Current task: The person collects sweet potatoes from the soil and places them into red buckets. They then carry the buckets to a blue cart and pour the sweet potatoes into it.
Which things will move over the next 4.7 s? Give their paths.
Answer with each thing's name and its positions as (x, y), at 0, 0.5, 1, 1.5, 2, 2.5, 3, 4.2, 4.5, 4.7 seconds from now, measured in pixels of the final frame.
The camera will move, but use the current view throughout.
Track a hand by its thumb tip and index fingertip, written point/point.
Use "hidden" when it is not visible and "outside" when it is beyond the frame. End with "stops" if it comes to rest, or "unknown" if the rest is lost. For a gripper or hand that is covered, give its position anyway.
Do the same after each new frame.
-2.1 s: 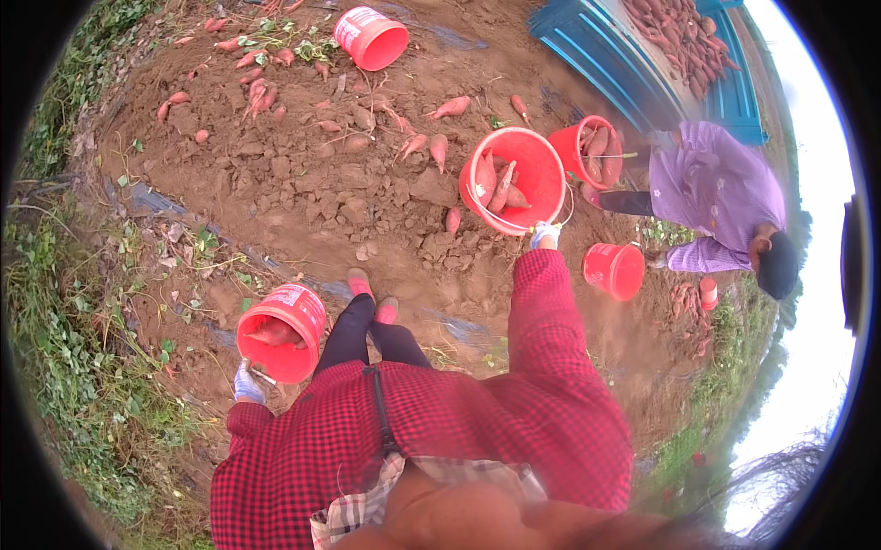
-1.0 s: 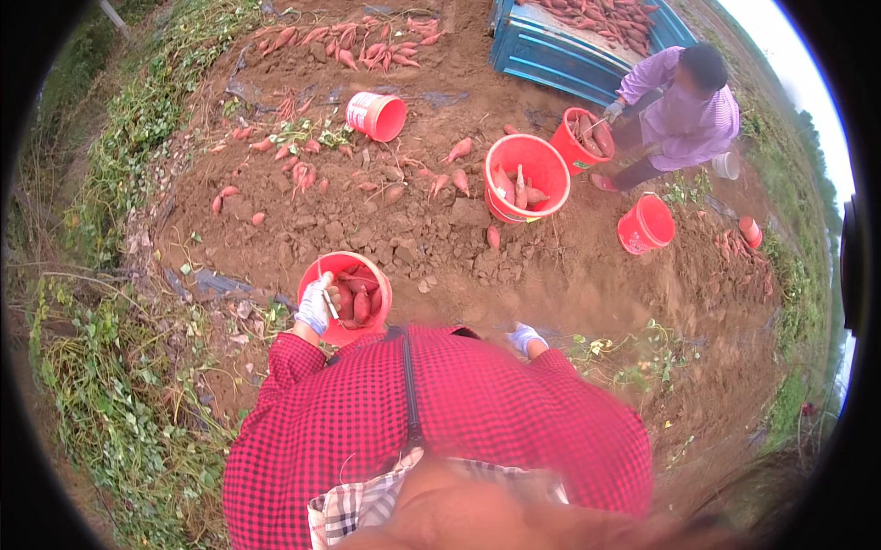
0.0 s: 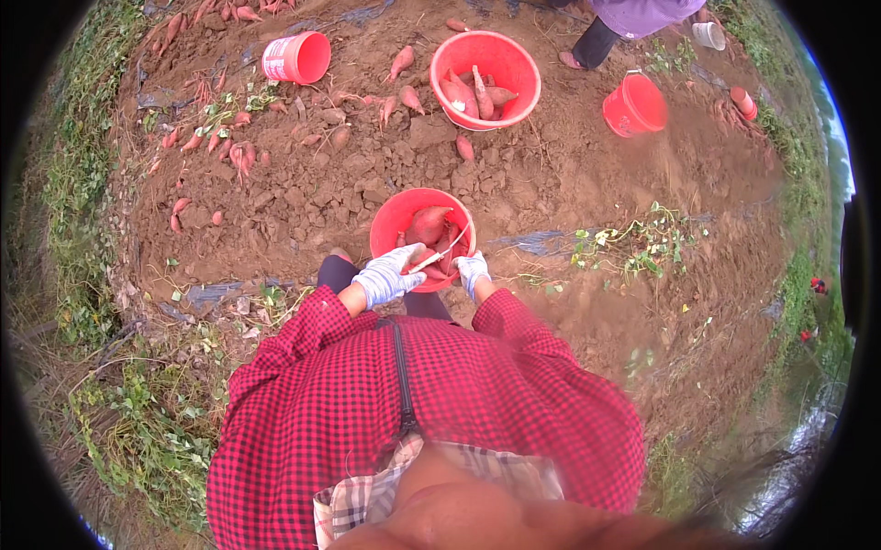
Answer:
small red bucket with label: (423, 239) (421, 198) (422, 180) stops
small sweet potato: (465, 147) (465, 147) (465, 147) (463, 156) (524, 170) hidden hidden hidden hidden hidden
muddy sweet potato cluster on a stem: (335, 126) (335, 126) (335, 126) (335, 126) (335, 126) (335, 126) (339, 126) (406, 52) (483, 88) (469, 94)
left hand: (416, 279)/(418, 249) (343, 244)/(343, 234) (357, 219)/(357, 215) (365, 218)/(366, 212) (379, 202)/(376, 199) (376, 186)/(372, 183) (371, 178)/(369, 176) (380, 186)/(378, 184) stops
right hand: (453, 262)/(464, 252) (432, 232)/(444, 226) (492, 187)/(496, 185) (468, 177)/(486, 173) (526, 200)/(544, 203) (376, 126)/(379, 115) (358, 137)/(358, 134) (482, 61)/(485, 75) (512, 109)/(523, 112) (522, 75)/(528, 88)

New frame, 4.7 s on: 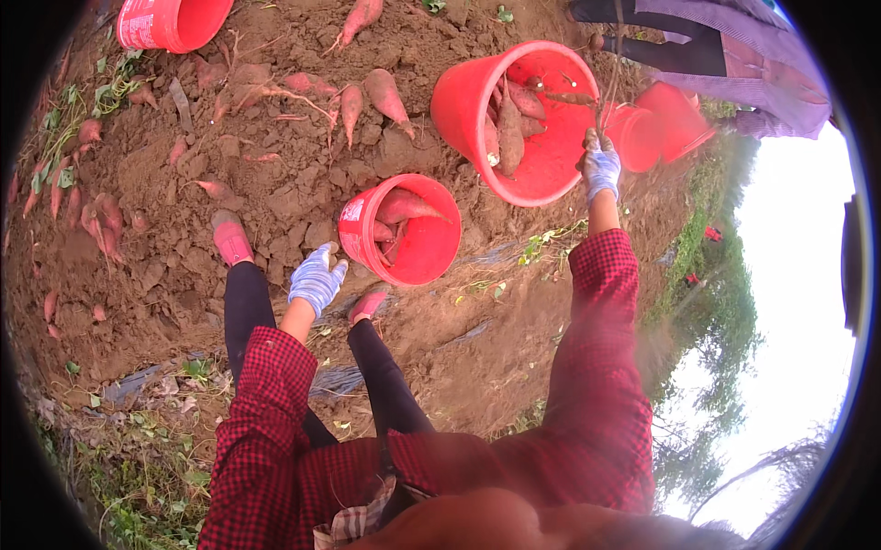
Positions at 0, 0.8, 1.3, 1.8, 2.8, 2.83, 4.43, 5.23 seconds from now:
pair of pink sweet potatoes: (372, 99) (372, 99) (372, 99) (372, 99) (372, 99) (372, 99) (372, 99) (353, 139)
left hand: (343, 265)/(330, 248) (344, 255)/(329, 240) (361, 266)/(346, 250) (356, 265)/(348, 257) (354, 271)/(348, 258) (351, 267)/(343, 252) (353, 274)/(339, 251) (357, 276)/(341, 256)
right hand: (590, 125)/(582, 135) (479, 242)/(486, 235) (436, 190)/(437, 180) (183, 242)/(182, 228) (201, 164)/(193, 150) (206, 165)/(199, 149) (399, 103)/(400, 86) (382, 143)/(383, 122)

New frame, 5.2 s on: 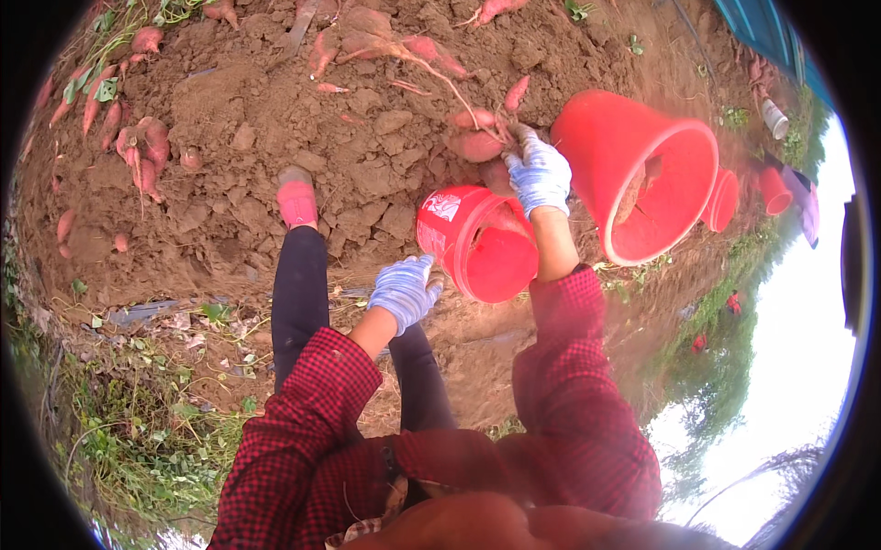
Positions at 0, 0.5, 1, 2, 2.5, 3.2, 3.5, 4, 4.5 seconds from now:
pair of pink sweet potatoes: (478, 137) (495, 136) (499, 228) (483, 246) hidden hidden hidden hidden hidden
bunch of long sweet potatoes with roots: (379, 39) (379, 39) (379, 39) (379, 39) (362, 41) (439, 117) (427, 107) (426, 131) (506, 119)
left hand: (440, 285)/(425, 256) (428, 289)/(418, 260) (424, 288)/(416, 261) (430, 283)/(417, 256) (434, 276)/(417, 249) (439, 267)/(424, 241) (438, 271)/(421, 244) (429, 267)/(415, 238) (410, 262)/(396, 240)
right hand: (506, 152)/(511, 129) (515, 139)/(524, 120) (504, 260)/(507, 253) (494, 216)/(501, 197) (371, 46)/(376, 36) (496, 165)/(510, 149) (457, 81)/(459, 67) (444, 129)/(463, 113) (525, 151)/(545, 139)

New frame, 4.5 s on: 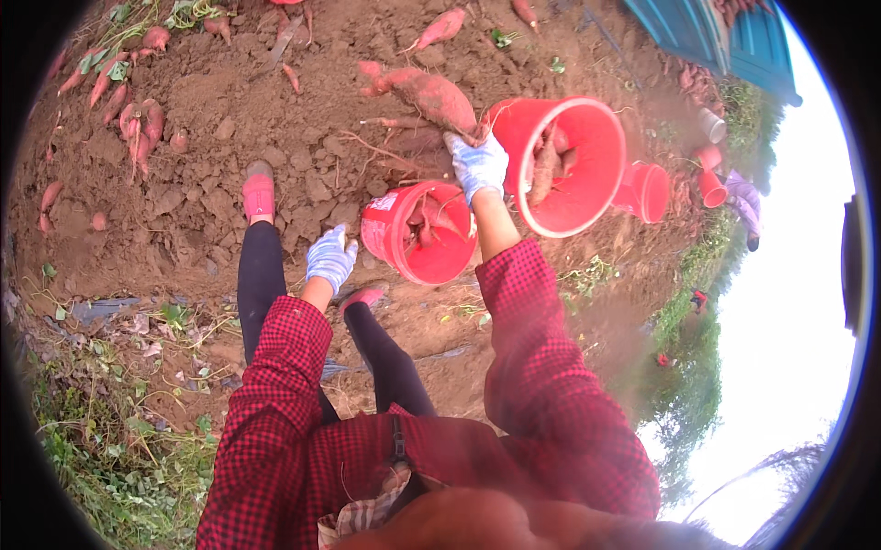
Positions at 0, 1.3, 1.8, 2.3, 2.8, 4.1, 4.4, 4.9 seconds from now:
bunch of long sweet potatoes with roots: (429, 113) (568, 328) (571, 125) (553, 160) (550, 180) stops
left hand: (354, 243)/(343, 225) (196, 337)/(193, 327) (191, 386)/(190, 378) (178, 377)/(177, 368) (198, 379)/(195, 367) (554, 400)/(572, 355) (545, 367)/(561, 339) (563, 389)/(581, 367)
right hand: (446, 137)/(464, 131) (570, 333)/(575, 321) (556, 183)/(562, 185) (581, 181)/(582, 179) (604, 194)/(603, 190) (585, 417)/(599, 388) (565, 396)/(576, 379) (582, 364)/(594, 339)

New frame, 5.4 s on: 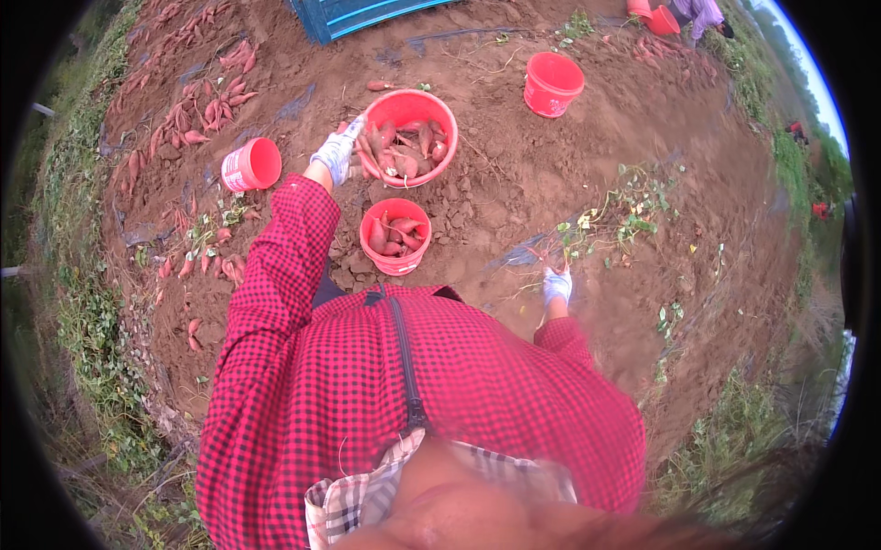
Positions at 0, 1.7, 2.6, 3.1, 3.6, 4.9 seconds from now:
left hand: (358, 122)/(357, 135) (406, 420)/(401, 411) (387, 413)/(386, 407) (350, 414)/(350, 409) (348, 417)/(345, 417) (222, 332)/(227, 333)
right hand: (544, 263)/(560, 258) (502, 183)/(496, 167) (526, 224)/(527, 221) (253, 213)/(241, 178) (493, 311)/(495, 306) (440, 293)/(451, 290)

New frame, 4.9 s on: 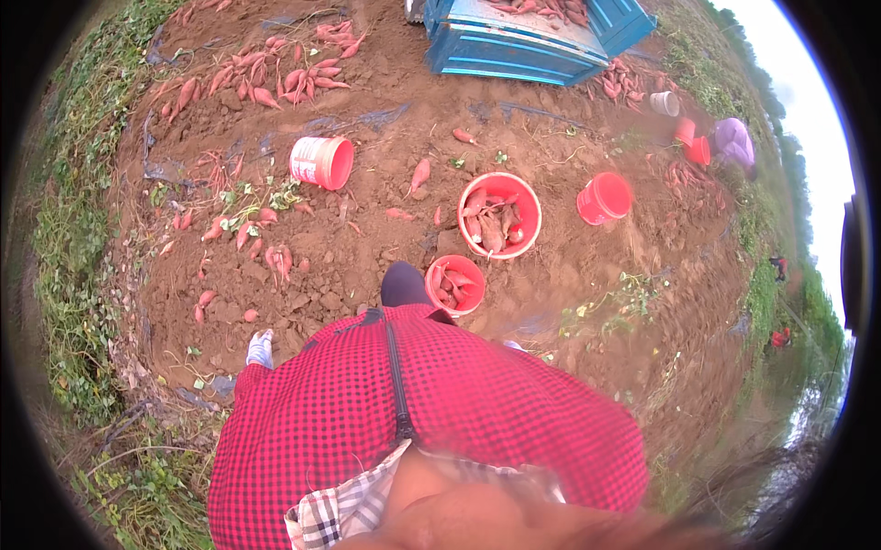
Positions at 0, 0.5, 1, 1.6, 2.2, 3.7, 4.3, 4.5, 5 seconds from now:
tapered sweet potato: (464, 136) (464, 136) (464, 136) (464, 136) (464, 136) (464, 136) (460, 149) (480, 155) hidden
left hand: (268, 329)/(269, 329) (241, 245)/(244, 244) (303, 92)/(303, 95) (450, 34)/(451, 38) (488, 61)/(489, 65) (437, 117)/(438, 123) (432, 114)/(431, 118) (432, 121)/(434, 126) (421, 126)/(422, 130)
right hand: (485, 350)/(489, 347) (452, 272)/(456, 272) (460, 140)/(464, 144) (452, 187)/(456, 196) (414, 145)/(413, 162) (447, 163)/(444, 173) (453, 142)/(448, 159) (467, 151)/(463, 176) (427, 173)/(418, 190)

